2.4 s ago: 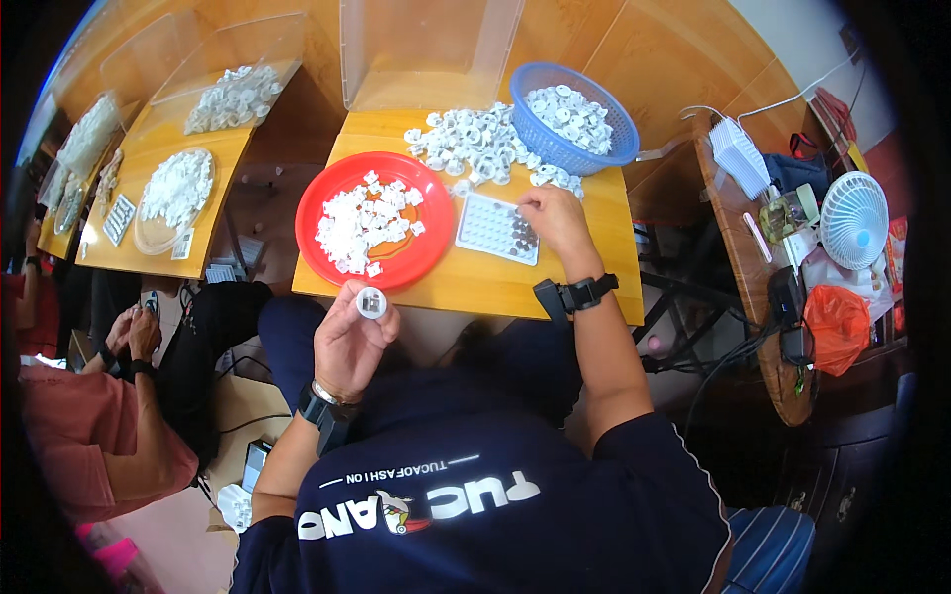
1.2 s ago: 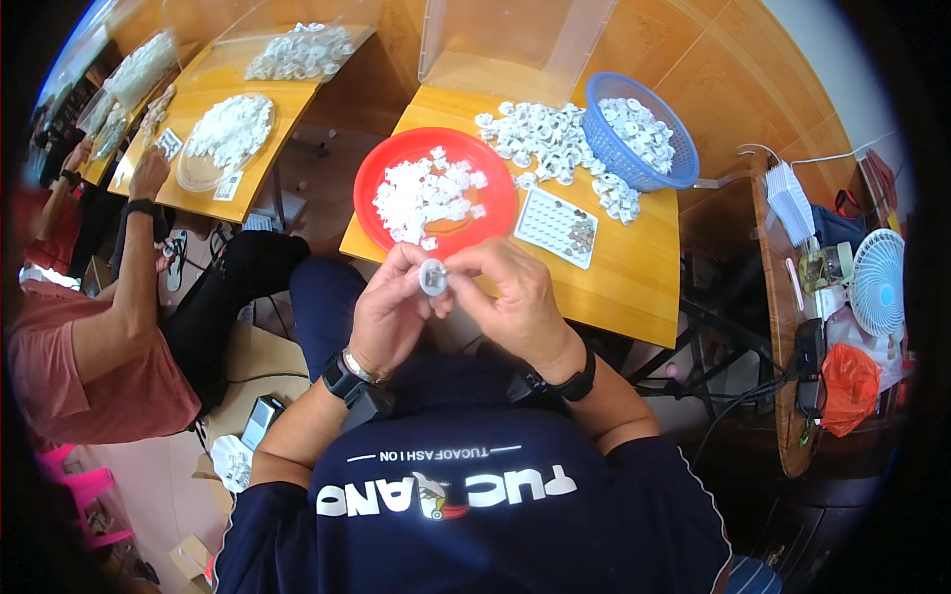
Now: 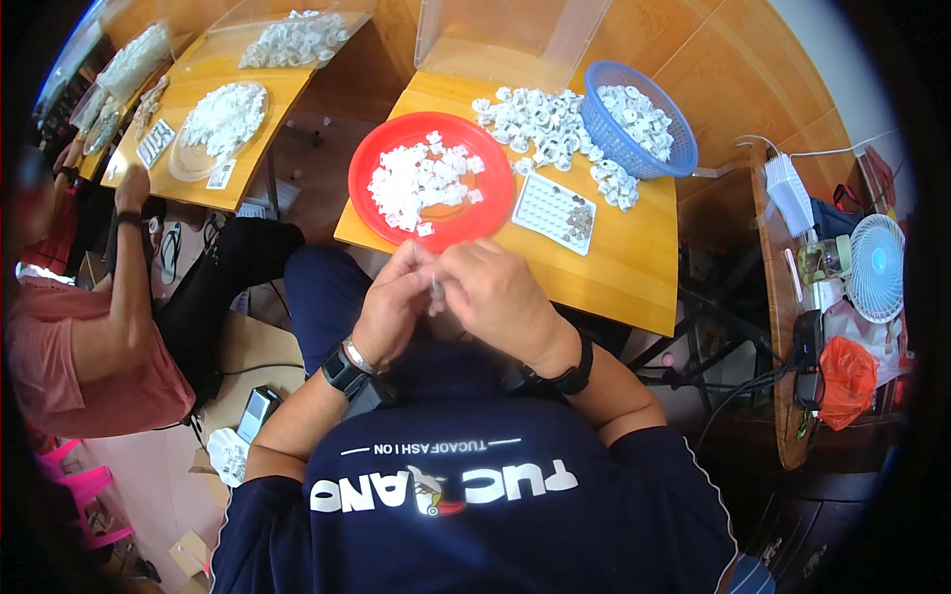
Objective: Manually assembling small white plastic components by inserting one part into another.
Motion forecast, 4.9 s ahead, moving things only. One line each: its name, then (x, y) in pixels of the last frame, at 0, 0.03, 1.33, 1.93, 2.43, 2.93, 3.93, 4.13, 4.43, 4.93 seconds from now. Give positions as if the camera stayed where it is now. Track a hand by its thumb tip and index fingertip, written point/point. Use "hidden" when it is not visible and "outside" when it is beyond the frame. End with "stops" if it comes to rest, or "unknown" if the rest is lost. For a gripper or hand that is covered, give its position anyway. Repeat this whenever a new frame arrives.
round white plastic housing: (437, 288) (437, 289) (433, 283) (419, 269) (424, 269) (429, 270) (428, 273) (432, 275) stops
left hand: (429, 264)/(434, 268) (430, 265)/(435, 268) (420, 268)/(429, 276) (406, 255)/(420, 258) (413, 252)/(426, 258) (420, 253)/(433, 251) (425, 258)/(430, 261) stops
right hand: (449, 282)/(448, 271) (449, 281)/(448, 271) (438, 277)/(438, 270) (419, 265)/(420, 261) (419, 252)/(431, 257) (426, 249)/(439, 255) (443, 269)/(441, 266) (447, 269)/(438, 256) (447, 266)/(442, 250) (447, 271)/(444, 267)

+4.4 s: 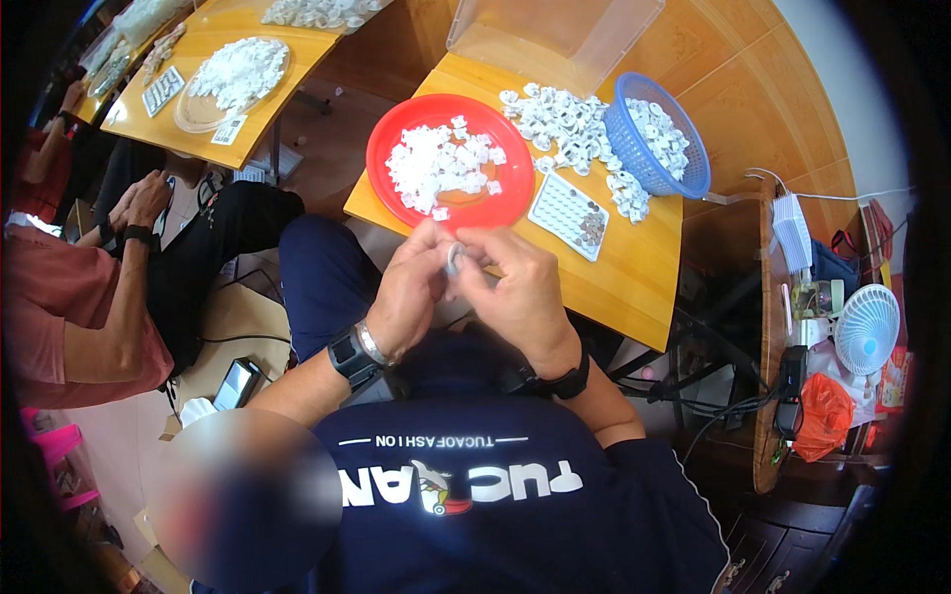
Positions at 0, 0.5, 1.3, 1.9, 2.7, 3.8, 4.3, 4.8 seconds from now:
round white plastic housing: (453, 260) (449, 265) (447, 262) (438, 254) (415, 247) (435, 253) (446, 267) (446, 268)
small white plastic cover: hidden hidden hidden hidden (483, 180) (450, 241) (452, 266) (447, 266)
left hand: (447, 240)/(451, 250) (445, 243)/(449, 252) (436, 246)/(443, 251) (430, 241)/(434, 248) (398, 231)/(407, 239) (418, 236)/(433, 244) (431, 244)/(447, 248) (433, 243)/(457, 239)
right hand: (466, 254)/(463, 238) (465, 260)/(463, 256) (443, 270)/(453, 250) (458, 244)/(459, 230) (490, 183)/(486, 177) (461, 238)/(453, 233) (458, 255)/(453, 252) (461, 254)/(451, 253)

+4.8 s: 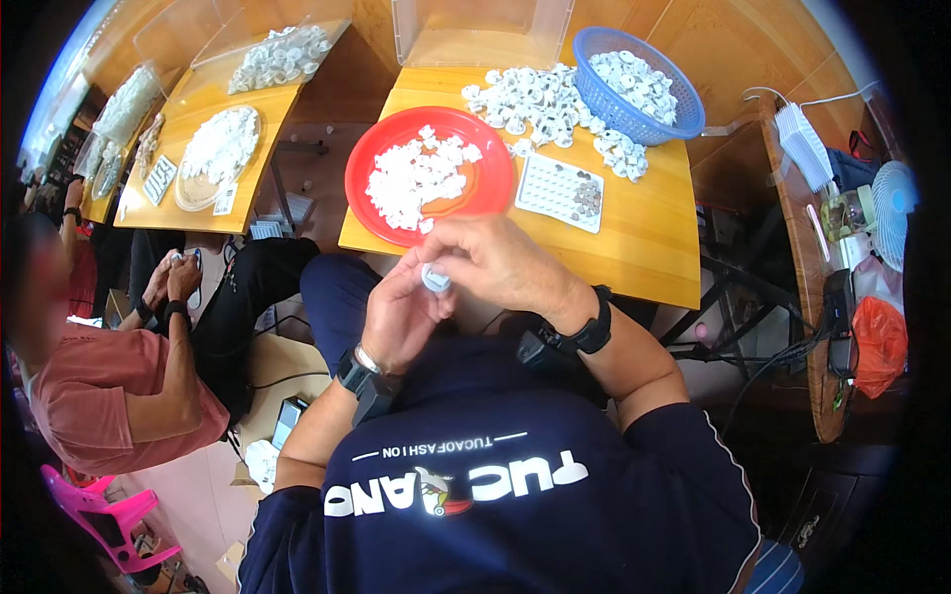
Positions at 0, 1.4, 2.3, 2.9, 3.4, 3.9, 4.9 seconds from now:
round white plastic housing: (435, 278) (429, 280) (414, 272) (417, 270) (417, 275) (424, 271) (431, 257)
small white plastic cover: (435, 276) (429, 279) (415, 271) (418, 269) (418, 274) (425, 270) (432, 256)
left hand: (419, 257)/(444, 247) (411, 263)/(433, 249) (396, 259)/(409, 253) (400, 263)/(412, 255) (397, 257)/(412, 256) (407, 259)/(417, 249) (422, 259)/(431, 247)

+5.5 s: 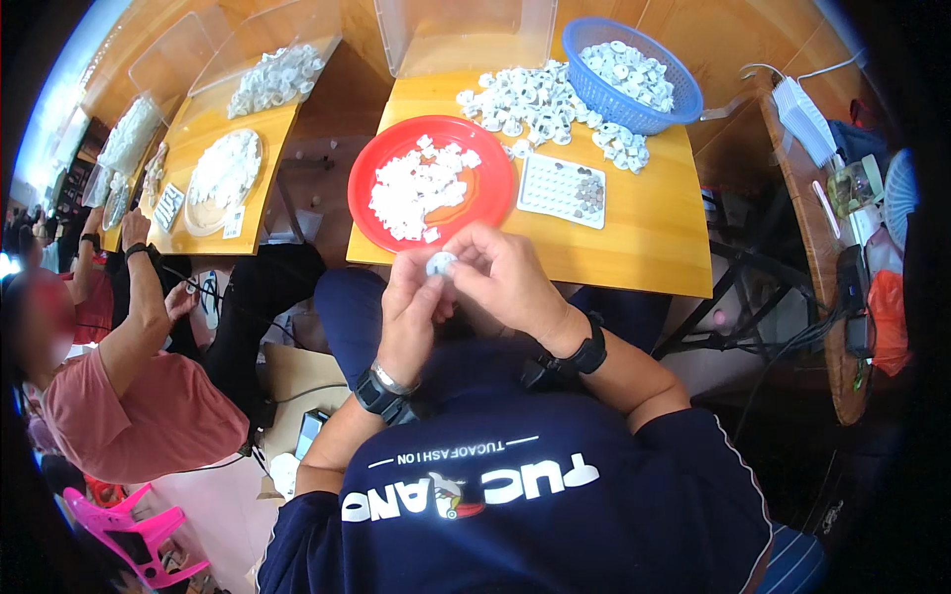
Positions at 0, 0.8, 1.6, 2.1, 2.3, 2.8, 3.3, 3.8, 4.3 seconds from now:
round white plastic housing: (441, 266) (468, 257) hidden hidden hidden hidden hidden hidden hidden
small white plastic cover: (441, 264) (468, 257) hidden hidden hidden hidden hidden hidden hidden
round white plastic housing: hidden hidden hidden hidden hidden (527, 97) (469, 141) (421, 253) (421, 260)
left hand: (436, 276)/(442, 257) (458, 296)/(459, 250) (428, 284)/(440, 266) (421, 284)/(434, 268) (429, 285)/(442, 269) (427, 292)/(441, 278) (410, 259)/(432, 250) (395, 246)/(428, 235) (400, 256)/(423, 244)
right hand: (449, 268)/(456, 257) (470, 243)/(475, 249) (549, 98)/(548, 98) (538, 95)/(536, 95) (542, 95)/(544, 97) (535, 97)/(535, 96) (486, 143)/(480, 138) (459, 259)/(439, 246) (438, 270)/(434, 248)

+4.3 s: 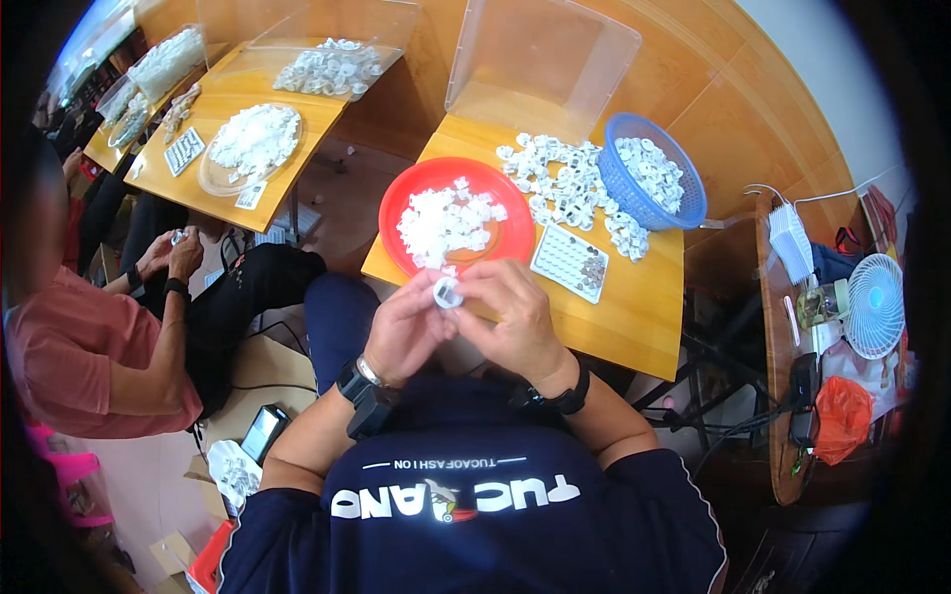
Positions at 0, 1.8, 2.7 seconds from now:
round white plastic housing: (447, 293) (431, 304) (451, 313)
left hand: (427, 283)/(450, 279) (412, 297)/(431, 297) (437, 303)/(450, 304)
right hand: (462, 306)/(466, 285) (574, 238)/(572, 239) (467, 312)/(469, 307)

